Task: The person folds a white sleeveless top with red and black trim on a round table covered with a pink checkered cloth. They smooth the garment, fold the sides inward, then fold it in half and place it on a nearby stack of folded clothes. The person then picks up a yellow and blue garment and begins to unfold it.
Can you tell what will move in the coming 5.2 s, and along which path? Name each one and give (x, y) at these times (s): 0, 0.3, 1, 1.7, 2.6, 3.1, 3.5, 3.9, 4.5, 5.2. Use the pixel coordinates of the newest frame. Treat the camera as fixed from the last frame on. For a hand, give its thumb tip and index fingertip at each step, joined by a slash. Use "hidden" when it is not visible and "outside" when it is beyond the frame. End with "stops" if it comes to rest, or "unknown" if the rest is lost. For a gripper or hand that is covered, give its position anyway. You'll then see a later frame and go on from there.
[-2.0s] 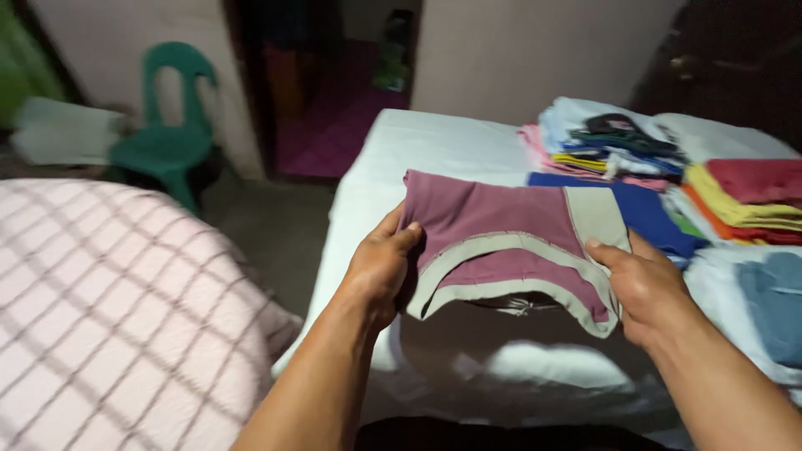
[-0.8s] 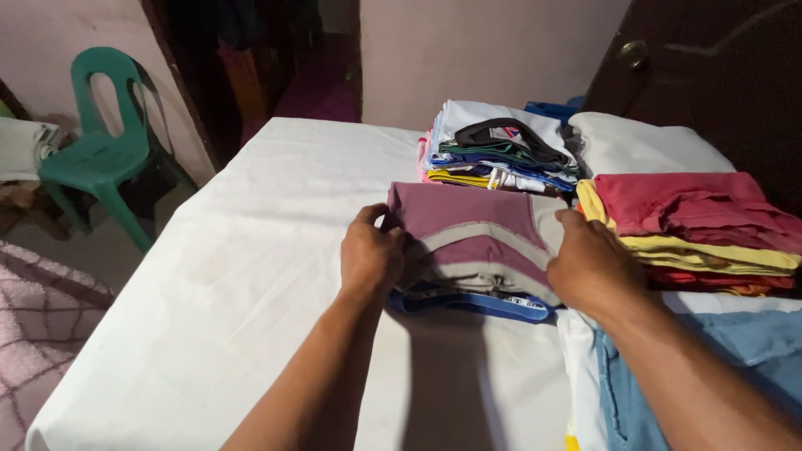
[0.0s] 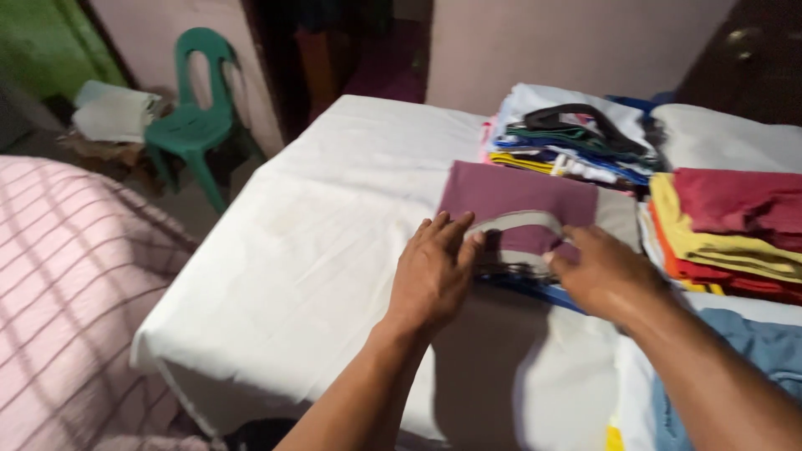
left hand: (480, 234)/(469, 212) (328, 224)/(359, 220) (31, 287)/(107, 253) outside outside outside outside outside outside outside
right hand: (547, 252)/(567, 228) (504, 202)/(493, 208) (265, 258)/(238, 261) (102, 289)/(77, 295) outside outside outside unknown

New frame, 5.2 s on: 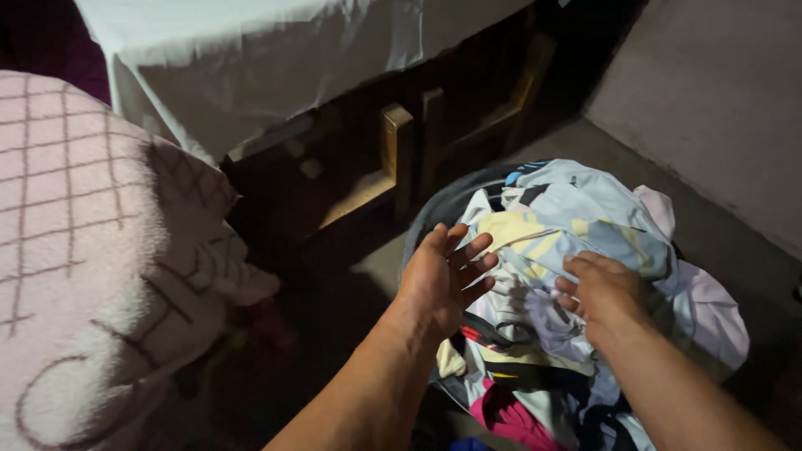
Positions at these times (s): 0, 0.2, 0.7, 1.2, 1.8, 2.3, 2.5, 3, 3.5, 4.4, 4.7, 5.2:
white sleeveless top with red and black trim: (545, 319) (545, 319) (489, 280) (454, 265) (283, 323) outside hidden outside outside outside outside outside
left hand: (439, 230)/(468, 231) (447, 232)/(470, 234) (447, 241)/(473, 257) (422, 238)/(445, 224) (228, 304)/(267, 283) unknown
right hand: (566, 261)/(570, 256) (555, 265)/(574, 254) (471, 258)/(483, 261) (464, 304)/(475, 276) (311, 310)/(297, 289) outside/(14, 287) outside outside outside outside outside outside

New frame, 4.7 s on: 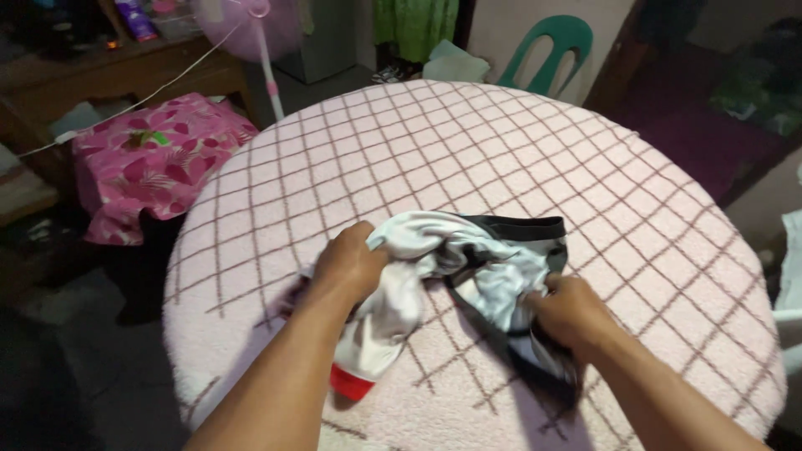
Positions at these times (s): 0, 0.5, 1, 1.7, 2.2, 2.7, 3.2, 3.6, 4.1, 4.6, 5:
white sleeveless top with red and black trim: (432, 263) (393, 226) (397, 228) (446, 260) (452, 266) (441, 265) (469, 267) (504, 284) (526, 302) (538, 311) (542, 310)
left hand: (388, 254)/(381, 242) (357, 271)/(339, 256) (362, 264)/(341, 252) (399, 290)/(325, 305) (356, 280)/(362, 282) (385, 303)/(373, 293) (424, 314)/(409, 311) (474, 370)/(457, 372) (512, 400)/(471, 401) (479, 406)/(446, 403) (482, 396)/(472, 390)
right hand: (520, 294)/(535, 288) (460, 238)/(472, 233) (441, 283)/(443, 270) (581, 270)/(581, 277) (628, 282)/(622, 289) (610, 293)/(600, 299) (612, 277)/(607, 279) (620, 276)/(618, 281) (631, 276)/(631, 275) (648, 252)/(643, 254) (677, 220)/(667, 221)

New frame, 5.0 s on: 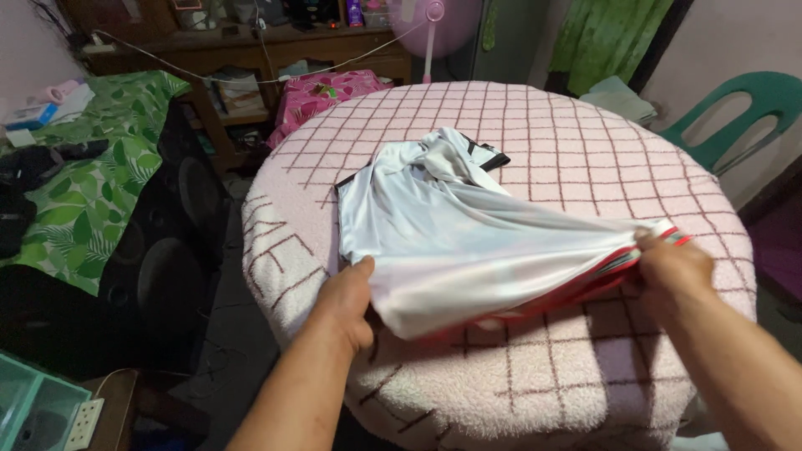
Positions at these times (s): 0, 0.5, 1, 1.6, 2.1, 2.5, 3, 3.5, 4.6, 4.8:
white sleeveless top with red and black trim: (464, 244) (463, 255) (466, 256) (467, 253) (454, 252) (471, 254) (485, 243) (462, 233) (448, 230) (439, 227)
left hand: (373, 258)/(383, 272) (383, 291)/(355, 281) (511, 335)/(509, 316) (578, 317)/(569, 300) (573, 303)/(564, 277) (568, 296)/(559, 272) (509, 281)/(500, 255) (362, 316)/(348, 325) (343, 226)/(326, 213) (336, 220)/(326, 198)
right hand: (638, 231)/(637, 236) (611, 278)/(610, 291) (660, 250)/(657, 247) (677, 275)/(681, 289) (612, 255)/(615, 241) (689, 210)/(694, 214) (558, 261)/(557, 252) (512, 262)/(507, 243) (400, 247)/(400, 232) (388, 246)/(390, 229)

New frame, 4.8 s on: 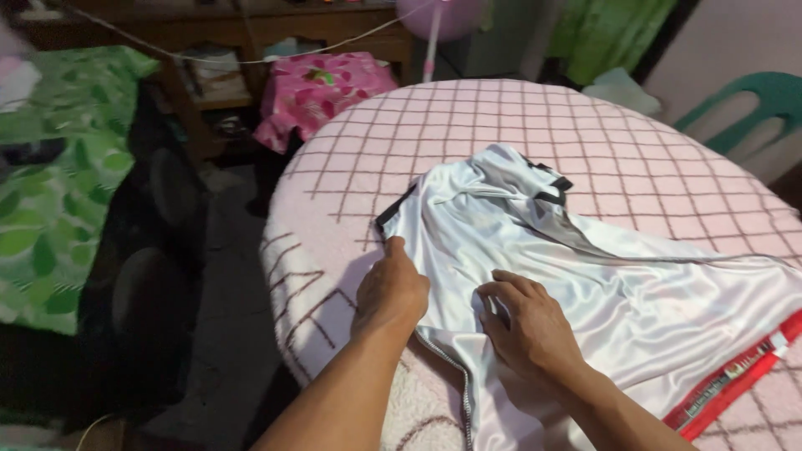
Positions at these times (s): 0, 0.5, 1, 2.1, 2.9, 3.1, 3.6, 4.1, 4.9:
white sleeveless top with red and black trim: (551, 294) (573, 301) (554, 286) (520, 267) (517, 278) (505, 250) (480, 213) (477, 216) (463, 227)
left hand: (416, 278)/(396, 245) (406, 279)/(379, 245) (402, 223)/(393, 216) (437, 184)/(435, 182) (490, 186)/(493, 191) (449, 125)/(444, 136) (412, 134)/(405, 130) (401, 114)/(398, 102) (385, 231)/(390, 185)
right hand: (484, 314)/(482, 291) (498, 292)/(503, 286) (485, 258)/(495, 255) (448, 214)/(459, 223) (489, 211)/(484, 227) (481, 207)/(486, 225) (399, 180)/(418, 188) (370, 189)/(385, 185) (386, 287)/(405, 267)

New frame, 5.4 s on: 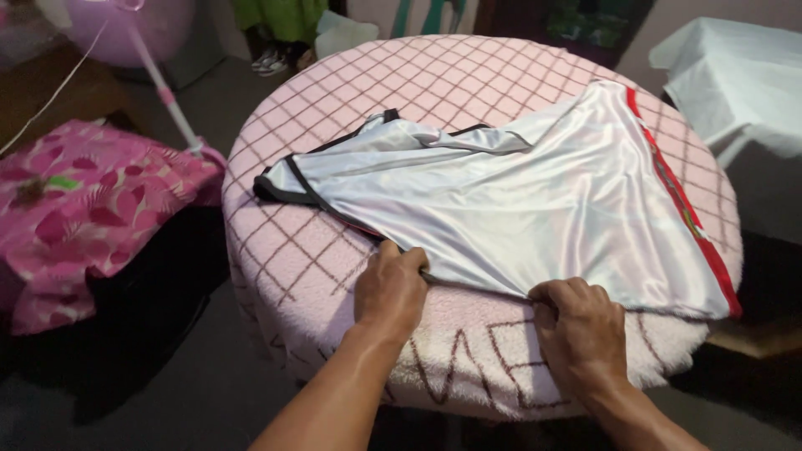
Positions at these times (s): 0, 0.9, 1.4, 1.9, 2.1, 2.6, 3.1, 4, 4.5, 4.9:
white sleeveless top with red and black trim: (520, 207) (521, 211) (477, 190) (419, 190) (416, 188) (428, 176) (457, 173) (425, 162) (417, 159) (418, 161)
left hand: (417, 279)/(425, 264) (344, 250)/(340, 244) (246, 181)/(234, 191) (264, 176)/(273, 173) (267, 186)/(269, 184) (264, 171)/(260, 166) (328, 146)/(324, 137) (299, 105)/(290, 116) (294, 112)/(279, 114) (282, 115)/(263, 112)
right hand: (536, 307)/(535, 299) (456, 271)/(456, 258) (353, 226)/(354, 214) (306, 212)/(309, 197) (307, 210)/(312, 199) (310, 208)/(317, 197) (352, 168)/(368, 159) (346, 156)/(362, 148) (312, 160)/(322, 157) (313, 170)/(326, 160)

